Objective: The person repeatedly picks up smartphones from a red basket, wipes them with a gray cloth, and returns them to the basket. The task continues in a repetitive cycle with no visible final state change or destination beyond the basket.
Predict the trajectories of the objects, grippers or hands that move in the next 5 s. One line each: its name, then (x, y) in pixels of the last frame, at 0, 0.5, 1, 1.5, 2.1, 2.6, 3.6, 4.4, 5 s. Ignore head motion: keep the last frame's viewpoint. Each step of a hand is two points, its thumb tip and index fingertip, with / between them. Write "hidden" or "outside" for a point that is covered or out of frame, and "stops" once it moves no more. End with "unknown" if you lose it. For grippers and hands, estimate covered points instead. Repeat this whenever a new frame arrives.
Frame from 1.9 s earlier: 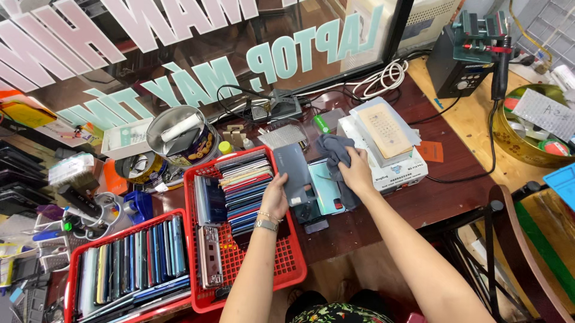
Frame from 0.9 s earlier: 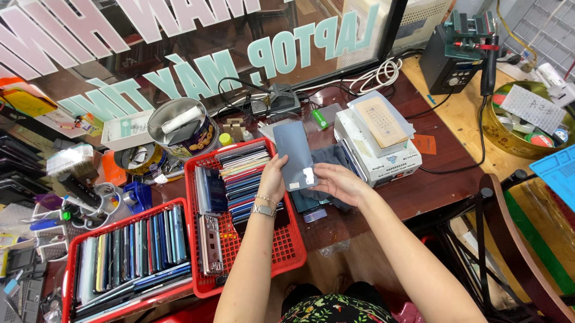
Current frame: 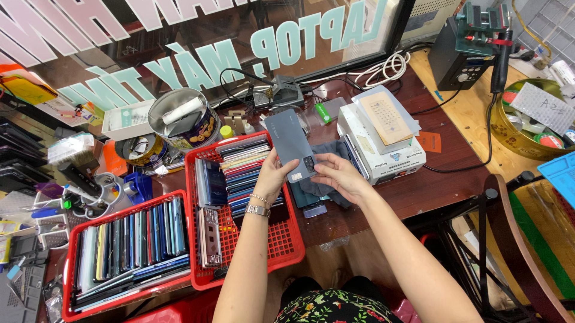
blue-gray phone back cover: (290, 144) (301, 162) (301, 171) (300, 172) (305, 173) (304, 168) (326, 189) stops
small black camera lens cover: (309, 163) (303, 163) (296, 163) (295, 159) (295, 156) (299, 159) (307, 163) (309, 158) (311, 164)
left hand: (298, 161)/(293, 144) (307, 167)/(304, 151) (293, 169)/(302, 159) (289, 164)/(295, 157) (291, 162)/(294, 159) (297, 170)/(293, 163) (299, 158)/(311, 157) (301, 161)/(310, 158) (302, 163)/(313, 161)
right hand: (318, 167)/(313, 157) (313, 156)/(308, 155) (300, 171)/(299, 156) (300, 165)/(299, 153) (303, 163)/(303, 150) (306, 158)/(306, 154) (316, 167)/(314, 160) (318, 165)/(318, 149) (317, 163)/(311, 152)

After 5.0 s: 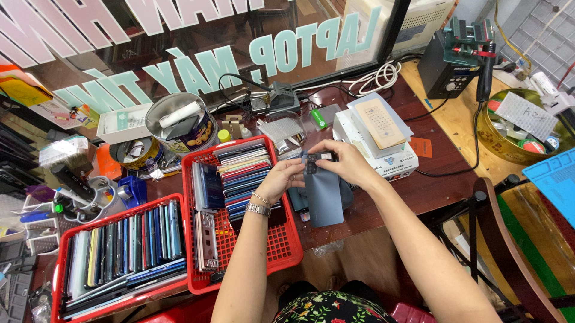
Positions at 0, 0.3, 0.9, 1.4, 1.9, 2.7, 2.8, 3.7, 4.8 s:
blue-gray phone back cover: (323, 192) (322, 189) (327, 191) (325, 195) (327, 196) (321, 195) (322, 194) (318, 185) (306, 183)
small black camera lens cover: (311, 165) (320, 162) (311, 166) (310, 171) (311, 174) (307, 166) (308, 166) (303, 158) (292, 155)
left hand: (302, 164)/(312, 163) (303, 162)/(314, 163) (309, 160)/(316, 165) (307, 167)/(313, 170) (308, 175)/(311, 172) (303, 177)/(305, 167) (302, 176)/(304, 167) (305, 169)/(305, 151) (294, 163)/(296, 153)
right hand: (317, 163)/(311, 153) (321, 157)/(314, 147) (317, 160)/(314, 155) (315, 162)/(310, 158) (315, 167)/(310, 163) (310, 170)/(307, 157) (308, 176)/(307, 158) (311, 159)/(311, 154) (302, 161)/(302, 149)

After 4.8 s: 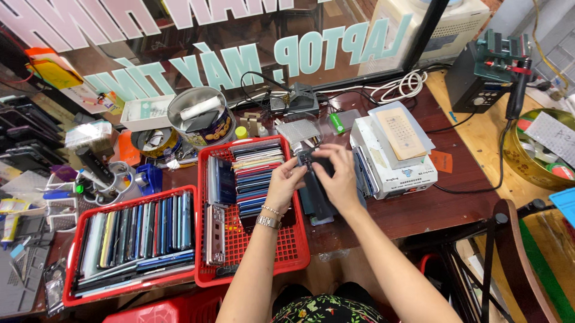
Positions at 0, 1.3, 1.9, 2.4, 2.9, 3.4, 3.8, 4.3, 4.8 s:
blue-gray phone back cover: (316, 188) (321, 199) (307, 200) (300, 199) (298, 204) (295, 203) (296, 207) (294, 202) (301, 196)
small black camera lens cover: (305, 159) (315, 168) (312, 172) (312, 177) (311, 174) (306, 167) (305, 169) (299, 163) (304, 164)
left hand: (305, 167)/(308, 157) (316, 180)/(320, 168) (309, 183)/(317, 172) (307, 186)/(315, 178) (307, 184)/(313, 170) (304, 178)/(306, 161) (305, 180)/(309, 168) (298, 166)/(302, 161) (307, 170)/(310, 167)
right hand: (314, 166)/(315, 155) (323, 162)/(322, 159) (328, 163)/(325, 161) (329, 165)/(326, 167) (317, 162)/(319, 161) (315, 162)/(318, 158) (308, 169)/(310, 163) (305, 171)/(301, 158) (312, 166)/(311, 160)

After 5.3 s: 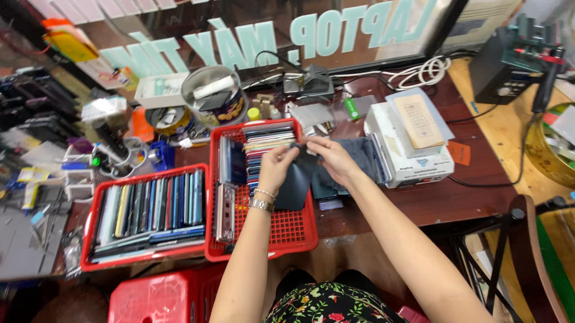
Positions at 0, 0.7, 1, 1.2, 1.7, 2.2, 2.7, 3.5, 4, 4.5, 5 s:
gray cloth: (358, 160) (358, 160) (358, 160) (358, 160) (358, 160) (358, 160) (358, 160) (358, 160) (358, 160) (394, 139) (398, 152)
blue-gray phone back cover: (295, 179) (268, 201) (266, 203) (266, 200) (282, 195) stops
small black camera lens cover: hidden hidden hidden (267, 216) (264, 214) (255, 209) (247, 207) (242, 239) hidden hidden hidden
left hand: (296, 151)/(297, 149) (257, 213)/(253, 211) (257, 214)/(254, 210) (255, 214)/(252, 211) (252, 213)/(250, 211) (244, 202)/(248, 200) (235, 204)/(235, 203) (220, 214)/(225, 218) (288, 163)/(288, 167) (344, 168)/(335, 159) (363, 168)/(340, 155)
right hand: (308, 149)/(304, 143) (280, 195)/(274, 190) (278, 197)/(271, 189) (278, 194)/(271, 187) (268, 218)/(270, 211) (257, 207)/(258, 213) (249, 194)/(246, 201) (248, 232)/(239, 227) (323, 157)/(323, 149) (399, 138)/(409, 128) (407, 148)/(409, 138)

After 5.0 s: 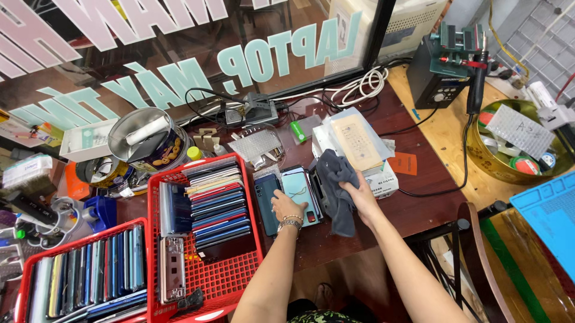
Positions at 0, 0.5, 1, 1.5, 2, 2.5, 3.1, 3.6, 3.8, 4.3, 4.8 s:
gray cloth: (335, 187) (329, 192) (304, 179) (278, 206) (278, 206) (280, 203) (315, 195) (308, 197) (309, 198) (284, 202) (276, 191)
light blue phone back cover: (299, 194) (293, 197) (275, 206) (220, 234) (215, 266) (220, 262) stops
dark teal phone back cover: (267, 202) (267, 202) (267, 202) (267, 202) (267, 202) (267, 202) (271, 195) (274, 194) (279, 202) (274, 190) (262, 203)
left hand: (307, 205)/(282, 195) (293, 193)/(284, 191) (265, 204)/(266, 189) (207, 241)/(203, 233) (203, 268)/(193, 267) (219, 221)/(214, 216) (291, 212)/(259, 193) (283, 207)/(264, 194) (279, 195)/(266, 189) (270, 188)/(279, 187) (249, 190)/(274, 190)
right hand: (341, 183)/(343, 171) (329, 189)/(334, 177) (312, 187)/(314, 166) (235, 226)/(231, 219) (229, 253)/(225, 251) (274, 225)/(268, 191) (322, 192)/(321, 176) (315, 195)/(315, 180) (314, 194)/(315, 179) (274, 216)/(288, 183) (275, 198)/(273, 179)

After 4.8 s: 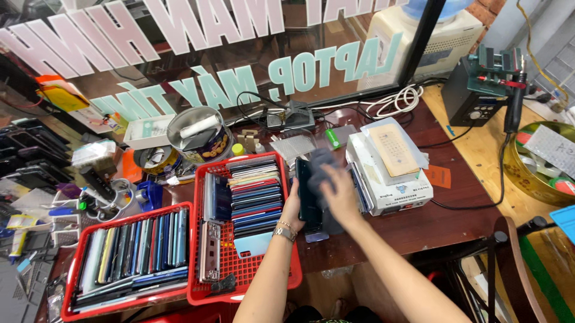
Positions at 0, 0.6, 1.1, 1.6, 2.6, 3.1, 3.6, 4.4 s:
gray cloth: (323, 179) (303, 179) (319, 192) (319, 192) (313, 190) (342, 169) (350, 179) (345, 186)
dark teal phone back cover: (306, 191) (281, 182) (263, 195) (251, 227) (264, 239) stops
dark navy phone back cover: (301, 188) (301, 188) (301, 188) (301, 188) (301, 188) (301, 188) (312, 180) (316, 193)
left hand: (295, 179)/(317, 183) (268, 175)/(288, 169) (259, 191)/(256, 184) (230, 226)/(228, 221) (254, 212)/(247, 203) (304, 194)/(302, 184) (323, 204)/(299, 178) (313, 204)/(305, 192)
right hand: (322, 185)/(322, 168) (309, 199)/(305, 183) (288, 193)/(285, 192) (272, 225)/(266, 214) (303, 203)/(308, 174) (362, 170)/(362, 159) (366, 180)/(365, 168) (361, 189)/(356, 167)

